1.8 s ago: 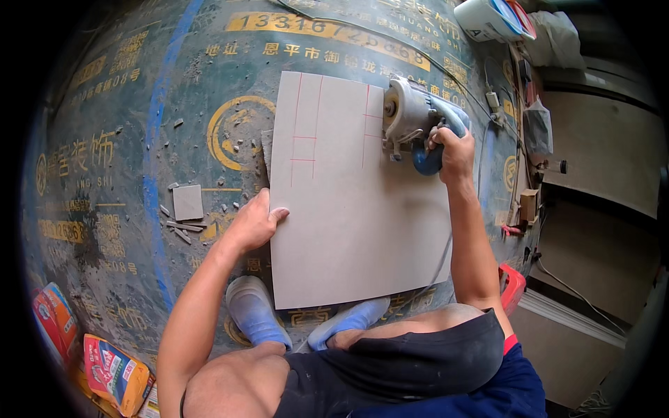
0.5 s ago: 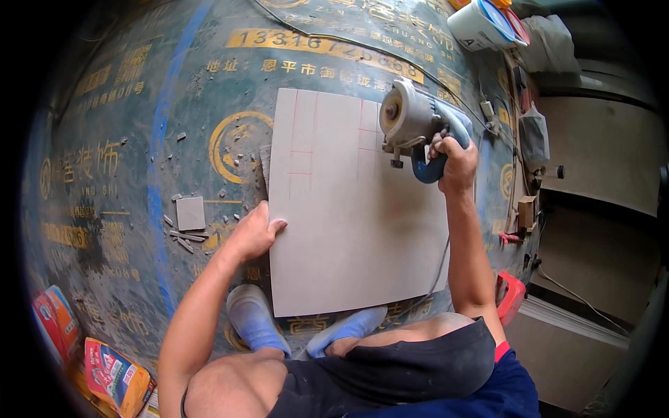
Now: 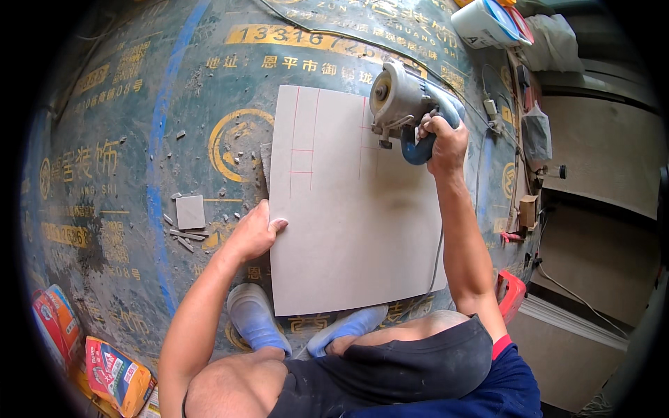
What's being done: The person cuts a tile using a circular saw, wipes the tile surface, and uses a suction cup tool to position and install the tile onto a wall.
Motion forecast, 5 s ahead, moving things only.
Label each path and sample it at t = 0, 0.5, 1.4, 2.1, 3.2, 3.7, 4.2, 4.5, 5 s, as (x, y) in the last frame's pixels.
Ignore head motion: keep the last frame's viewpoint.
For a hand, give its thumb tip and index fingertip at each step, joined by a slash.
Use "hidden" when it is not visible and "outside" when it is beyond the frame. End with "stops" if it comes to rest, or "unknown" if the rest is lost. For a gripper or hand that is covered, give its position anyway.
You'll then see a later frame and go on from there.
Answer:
circular saw with blue handle: (412, 107) (407, 105) (405, 106) (406, 107) (403, 115) (403, 120) (402, 126) (402, 129) (401, 133)
right hand: (432, 119)/(430, 118) (425, 116)/(424, 113) (423, 116)/(420, 116) (422, 115)/(420, 117) (420, 124)/(418, 125) (420, 130)/(418, 130) (421, 138)/(418, 138) (420, 141)/(418, 139) (420, 147)/(417, 145)

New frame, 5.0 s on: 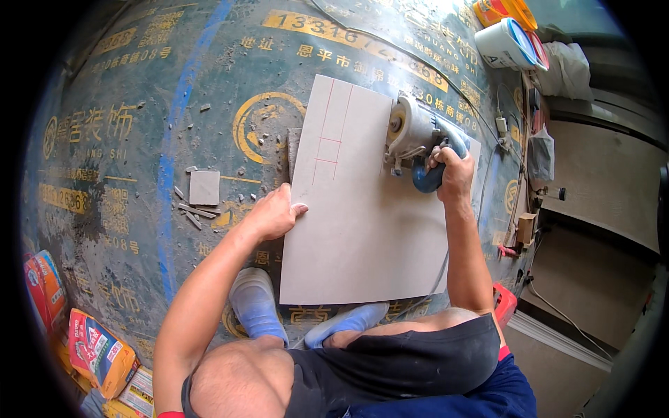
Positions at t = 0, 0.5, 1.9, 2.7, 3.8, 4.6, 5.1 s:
circular saw with blue handle: (424, 137) (428, 139) (398, 97) (394, 96) (393, 93) (390, 96) (389, 101)
right hand: (440, 152)/(439, 150) (446, 155)/(443, 153) (416, 109)/(414, 110) (411, 108)/(408, 106) (411, 104)/(408, 105) (411, 103)/(407, 103) (412, 111)/(407, 110)

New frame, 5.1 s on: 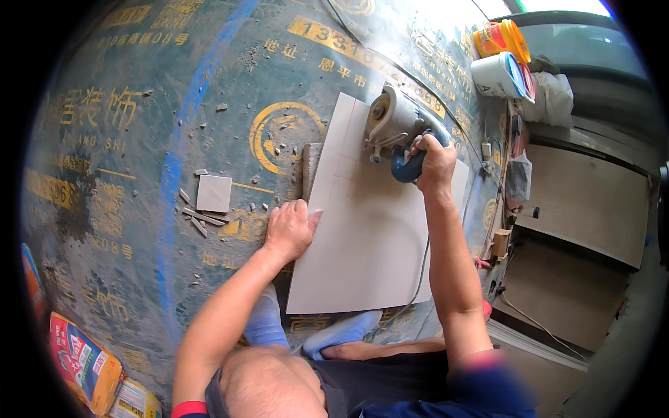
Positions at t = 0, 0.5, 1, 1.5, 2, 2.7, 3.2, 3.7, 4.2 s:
circular saw with blue handle: (405, 127) (403, 133) (402, 140) (401, 144) (399, 149) (396, 158) (394, 164) (394, 169) (393, 174)
right hand: (424, 139)/(419, 138) (423, 145)/(419, 143) (421, 152)/(419, 150) (419, 155)/(415, 153) (418, 163)/(413, 160) (415, 172)/(414, 166) (414, 178)/(410, 170) (412, 184)/(409, 183) (411, 189)/(407, 187)

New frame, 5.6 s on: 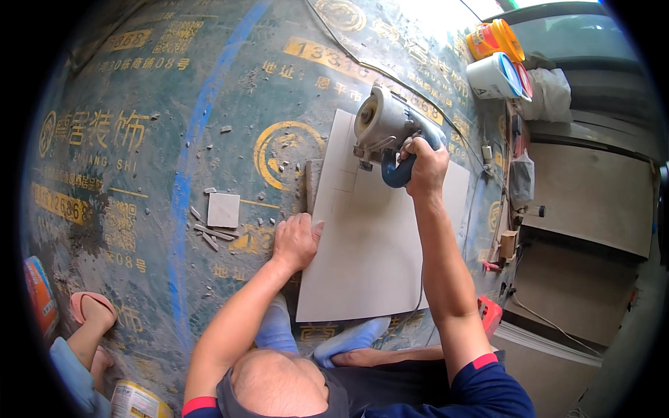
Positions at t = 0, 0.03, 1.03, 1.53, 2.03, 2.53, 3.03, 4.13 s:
circular saw with blue handle: (395, 130) (395, 130) (390, 127) (389, 128) (389, 125) (388, 125) (385, 128) (380, 141)
right hand: (413, 144)/(412, 141) (412, 143)/(411, 141) (408, 138)/(407, 137) (408, 138)/(405, 137) (407, 133)/(403, 133) (405, 132)/(402, 131) (404, 137)/(402, 136) (403, 151)/(402, 148)

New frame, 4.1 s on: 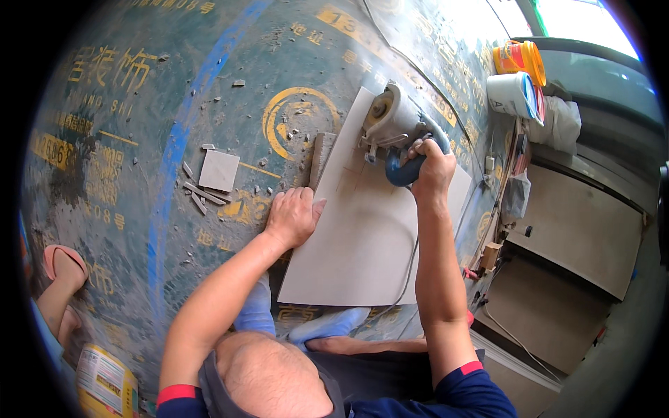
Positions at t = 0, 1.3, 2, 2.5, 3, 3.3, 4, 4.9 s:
circular saw with blue handle: (400, 130) (396, 143) (392, 152) (391, 157) (388, 162) (387, 164) (384, 171) (456, 250)
left hand: (322, 203)/(308, 201) (322, 202)/(308, 201) (322, 200)/(309, 201) (323, 200)/(309, 199) (322, 199)/(309, 199) (322, 199)/(310, 199) (323, 200)/(310, 199) (297, 229)/(285, 228)
right hand: (421, 144)/(421, 142) (419, 159)/(417, 158) (416, 168)/(412, 160) (414, 175)/(412, 171) (411, 180)/(409, 177) (409, 183)/(405, 178) (407, 190)/(406, 187) (480, 256)/(480, 253)

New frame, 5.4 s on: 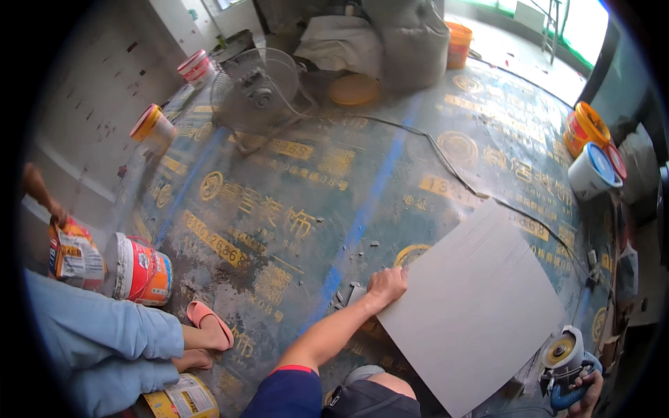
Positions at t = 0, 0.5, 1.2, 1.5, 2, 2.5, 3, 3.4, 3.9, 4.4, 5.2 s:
circular saw with blue handle: (571, 366) (582, 367) (577, 371) (575, 355) (569, 327) (564, 304) (552, 289) stops
large grey tile with red markings: (473, 307) (491, 293) (485, 292) (477, 288) (469, 298) stops
left hand: (406, 268)/(398, 275) (429, 228)/(417, 235) (423, 351)/(414, 344) (427, 357)/(420, 349) (405, 337)/(400, 322) (404, 301)/(400, 289) (398, 291)/(398, 290) stops
right hand: (594, 364)/(591, 351) (601, 375)/(601, 370) (597, 379)/(597, 373) (600, 369)/(600, 365) (595, 340)/(595, 333) (590, 317)/(585, 308) (564, 308)/(562, 295) (562, 298)/(560, 284) stops

